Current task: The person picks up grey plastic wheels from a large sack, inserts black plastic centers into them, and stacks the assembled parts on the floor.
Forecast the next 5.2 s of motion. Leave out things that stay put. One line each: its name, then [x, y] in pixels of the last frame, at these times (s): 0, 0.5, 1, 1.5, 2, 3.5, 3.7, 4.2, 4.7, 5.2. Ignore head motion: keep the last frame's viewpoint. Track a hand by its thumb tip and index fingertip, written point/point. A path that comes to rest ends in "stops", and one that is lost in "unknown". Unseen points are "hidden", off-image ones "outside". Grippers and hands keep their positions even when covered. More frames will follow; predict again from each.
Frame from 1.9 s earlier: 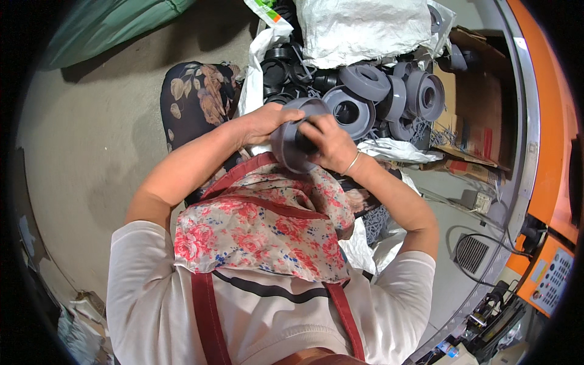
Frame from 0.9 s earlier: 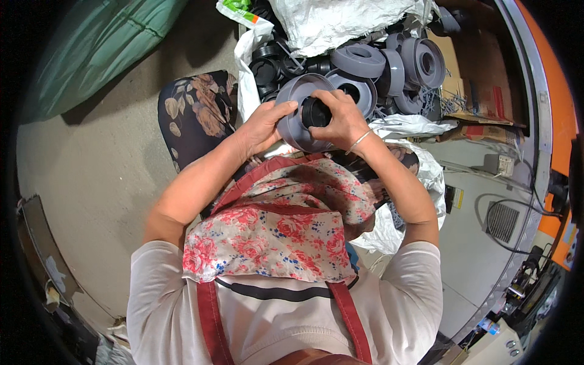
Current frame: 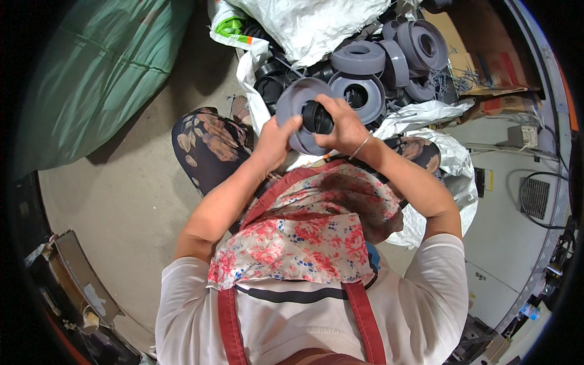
grey plastic wheel: [308, 116] [309, 116] [308, 122] [303, 115] [303, 128] [297, 160] [297, 160] [297, 160] [297, 160] hidden
grey plastic wheel: [358, 57] [358, 57] [358, 57] [358, 57] [356, 58] [306, 115] [311, 123] [304, 117] [304, 122] [305, 137]
grey plastic wheel: [357, 96] [357, 96] [357, 96] [357, 96] [357, 96] [357, 96] [357, 96] [357, 96] [357, 96] [351, 72]
black plastic center: hidden hidden hidden hidden hidden [312, 116] [317, 125] [316, 117] [318, 128] [307, 139]
left hand: [296, 115]/[300, 112] [306, 129]/[305, 116] [300, 127]/[303, 119] [298, 122]/[298, 111] [312, 162]/[311, 123] [290, 114]/[299, 110] [294, 120]/[305, 117] [315, 142]/[308, 120] [322, 156]/[307, 125] [322, 121]/[299, 88]
right hand: [320, 134]/[321, 96] [310, 120]/[317, 108] [314, 139]/[319, 110] [317, 126]/[321, 111] [353, 77]/[360, 57] [324, 135]/[310, 97] [331, 143]/[311, 108] [327, 120]/[329, 124] [327, 123]/[325, 148] [381, 77]/[382, 80]

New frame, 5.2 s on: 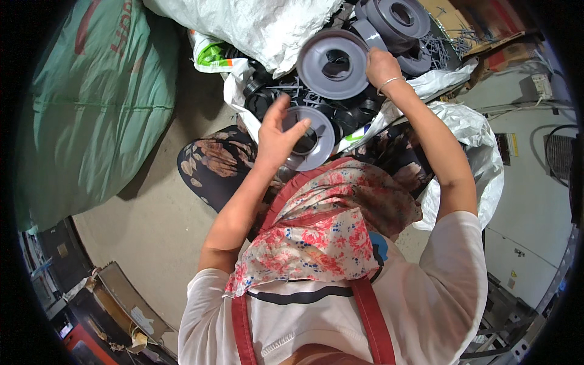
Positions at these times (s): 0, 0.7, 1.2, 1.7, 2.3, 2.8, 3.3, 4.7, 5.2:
grey plastic wheel: [306, 139] [294, 152] stops
grey plastic wheel: [334, 64] [285, 103] [305, 120] [277, 88] [239, 86] stops
grey plastic wheel: [335, 54] [335, 54] [335, 54] [335, 54] [283, 54] [249, 68] [283, 73] [299, 86] [277, 79]
grey plastic wheel: [370, 38] [370, 38] [370, 38] [370, 38] [370, 38] [370, 38] [370, 38] [370, 38] [348, 50]
black plastic center: [304, 141] [288, 149] stops
black plastic center: hidden [306, 87] [313, 117] [292, 87] hidden hidden hidden hidden hidden
black plastic center: hidden hidden hidden hidden hidden [309, 68] [296, 68] [312, 85] [281, 82]
left hand: [308, 122]/[282, 95] [274, 111]/[279, 101] [283, 124]/[293, 113] [298, 120]/[275, 88] [267, 62]/[277, 63] [254, 68]/[253, 65] [266, 75]/[282, 69] [285, 93]/[293, 83] [298, 103]/[280, 83]
right hand: [365, 60]/[369, 63] [321, 109]/[325, 94] [323, 136]/[300, 99] [310, 92]/[316, 111] [307, 91]/[295, 60] [315, 68]/[316, 58] [294, 76]/[304, 49] [324, 102]/[296, 67] [352, 74]/[352, 56]

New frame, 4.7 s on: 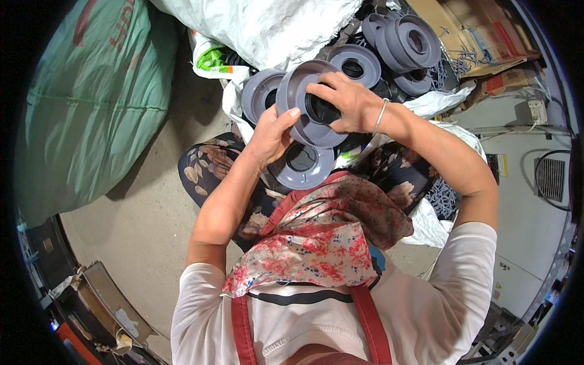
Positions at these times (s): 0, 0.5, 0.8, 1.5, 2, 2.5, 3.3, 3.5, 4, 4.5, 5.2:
grey plastic wheel: [314, 104] [287, 94] [272, 95] stops
grey plastic wheel: [354, 68] [354, 67] [305, 73] [324, 92] [322, 103] [313, 100] [329, 143] stops
grey plastic wheel: [415, 42] [415, 42] [415, 42] [415, 42] [415, 42] [415, 42] [410, 40] [339, 62] [293, 63] [310, 67] [323, 82]
black plastic center: [322, 103] [289, 96] hidden hidden hidden hidden [288, 99] stops
black plastic center: hidden hidden hidden [331, 86] [330, 104] [324, 102] [335, 134] [335, 134] [335, 134] [335, 134] hidden
black plastic center: hidden hidden hidden hidden hidden hidden hidden hidden hidden [328, 67] [340, 85]
left hand: [298, 109]/[303, 98] [305, 118]/[288, 96] [290, 73]/[298, 73] [299, 84]/[309, 85] [302, 96]/[312, 95] [301, 99]/[302, 86] [335, 117]/[330, 97] [323, 82]/[321, 72] [306, 71]/[305, 73] [308, 72]/[312, 71] [324, 90]/[327, 81]
right hand: [331, 119]/[308, 83] [355, 91]/[356, 73] [337, 97]/[329, 68] [347, 75]/[352, 76] [339, 121]/[321, 84] [330, 124]/[330, 76] [385, 61]/[404, 40] [343, 109]/[349, 66] [355, 72]/[361, 55] [337, 83]/[340, 75] [337, 87]/[347, 83]

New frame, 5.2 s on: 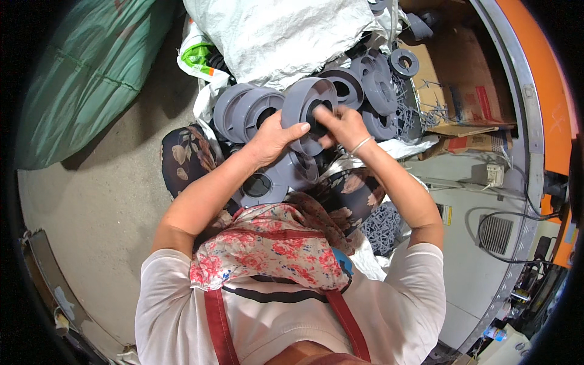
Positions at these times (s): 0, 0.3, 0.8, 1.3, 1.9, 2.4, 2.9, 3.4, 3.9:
grey plastic wheel: [309, 116] [306, 107] [312, 160] stops
grey plastic wheel: [341, 89] [341, 89] [341, 86] [288, 89] [303, 103] [303, 101] [304, 130] [328, 138] [328, 138]
grey plastic wheel: [381, 91] [381, 91] [381, 91] [381, 91] [381, 91] [381, 91] [381, 91] [299, 86] [308, 96]
black plastic center: hidden hidden hidden [335, 127] [311, 105] [314, 97] [306, 127] hidden hidden
black plastic center: hidden hidden hidden hidden hidden hidden hidden [350, 116] [319, 100]
left hand: [305, 122]/[309, 112] [310, 133]/[302, 109] [307, 127]/[303, 111] [287, 91]/[286, 91] [293, 98]/[301, 97] [294, 102]/[301, 95] [312, 149]/[311, 117] [281, 84]/[287, 82] [295, 89]/[305, 91]
right hand: [316, 120]/[325, 118] [328, 103]/[323, 130] [366, 81]/[366, 82] [330, 119]/[340, 116] [310, 123]/[320, 79] [313, 108]/[315, 99] [368, 98]/[385, 86] [346, 108]/[354, 106] [319, 95]/[328, 84]

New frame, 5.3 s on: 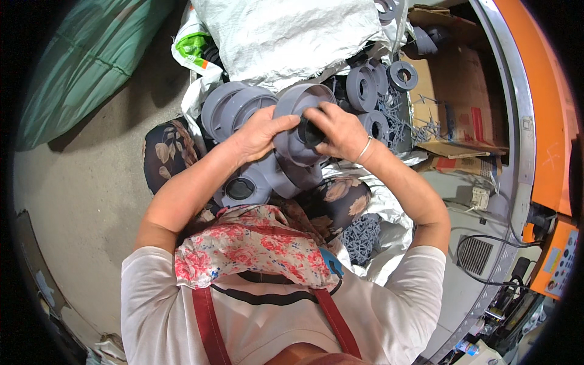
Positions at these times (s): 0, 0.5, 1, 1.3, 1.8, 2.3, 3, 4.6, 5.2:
grey plastic wheel: [306, 124] [313, 122] [331, 121] stops
grey plastic wheel: [361, 89] [363, 85] [313, 135] [323, 118] [323, 145] [324, 154] [303, 137] [291, 130] [291, 130]
grey plastic wheel: [374, 129] [374, 129] [374, 129] [374, 129] [374, 129] [374, 129] [370, 114] [333, 136] [339, 149]
black plastic center: hidden hidden hidden [290, 172] [329, 139] [330, 147] [298, 133] hidden hidden
black plastic center: hidden hidden hidden hidden hidden hidden hidden [344, 132] [345, 150]
left hand: [297, 116]/[306, 110] [302, 156]/[312, 123] [297, 123]/[301, 113] [310, 114]/[316, 123] [309, 137]/[313, 134] [323, 148]/[321, 140] [325, 115]/[321, 99] [329, 139]/[332, 131] [331, 146]/[334, 139]
right hand: [318, 142]/[308, 107] [343, 97]/[341, 89] [358, 95]/[363, 86] [310, 162]/[302, 152] [327, 149]/[342, 124] [329, 159]/[328, 141] [387, 114]/[379, 115] [342, 141]/[348, 117] [337, 165]/[352, 128]

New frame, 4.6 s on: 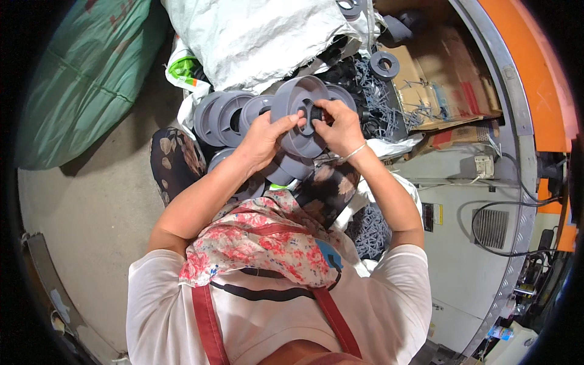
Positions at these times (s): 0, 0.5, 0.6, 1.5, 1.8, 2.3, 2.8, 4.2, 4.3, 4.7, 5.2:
grey plastic wheel: [302, 117] [309, 127] [310, 131] [265, 90] [265, 84] [265, 84] [265, 84] [270, 132] [271, 129] [327, 107] hidden
grey plastic wheel: [339, 99] [339, 99] [339, 99] [329, 76] [307, 80] [305, 93] [305, 127] [254, 104] [252, 100] [321, 72] [352, 81]
black plastic center: [317, 115] [317, 128] [314, 135] hidden hidden hidden hidden hidden hidden hidden hidden
black plastic center: hidden hidden hidden hidden [355, 116] [345, 98] [313, 129] [256, 98] [254, 93] [327, 68] [353, 82]
left hand: [296, 118]/[302, 113] [298, 123]/[304, 120] [299, 123]/[306, 121] [290, 78]/[290, 78] [298, 72]/[299, 79] [305, 94]/[304, 93] [294, 112]/[304, 114] [228, 106]/[245, 109] [232, 103]/[246, 106] [320, 77]/[321, 87] [278, 163]/[246, 158]
right hand: [317, 123]/[317, 100] [313, 145]/[318, 106] [316, 151]/[314, 112] [328, 111]/[328, 90] [350, 111]/[359, 107] [339, 102]/[351, 89] [322, 147]/[307, 106] [303, 94]/[292, 109] [303, 87]/[289, 101] [348, 88]/[341, 90] [379, 92]/[392, 80]

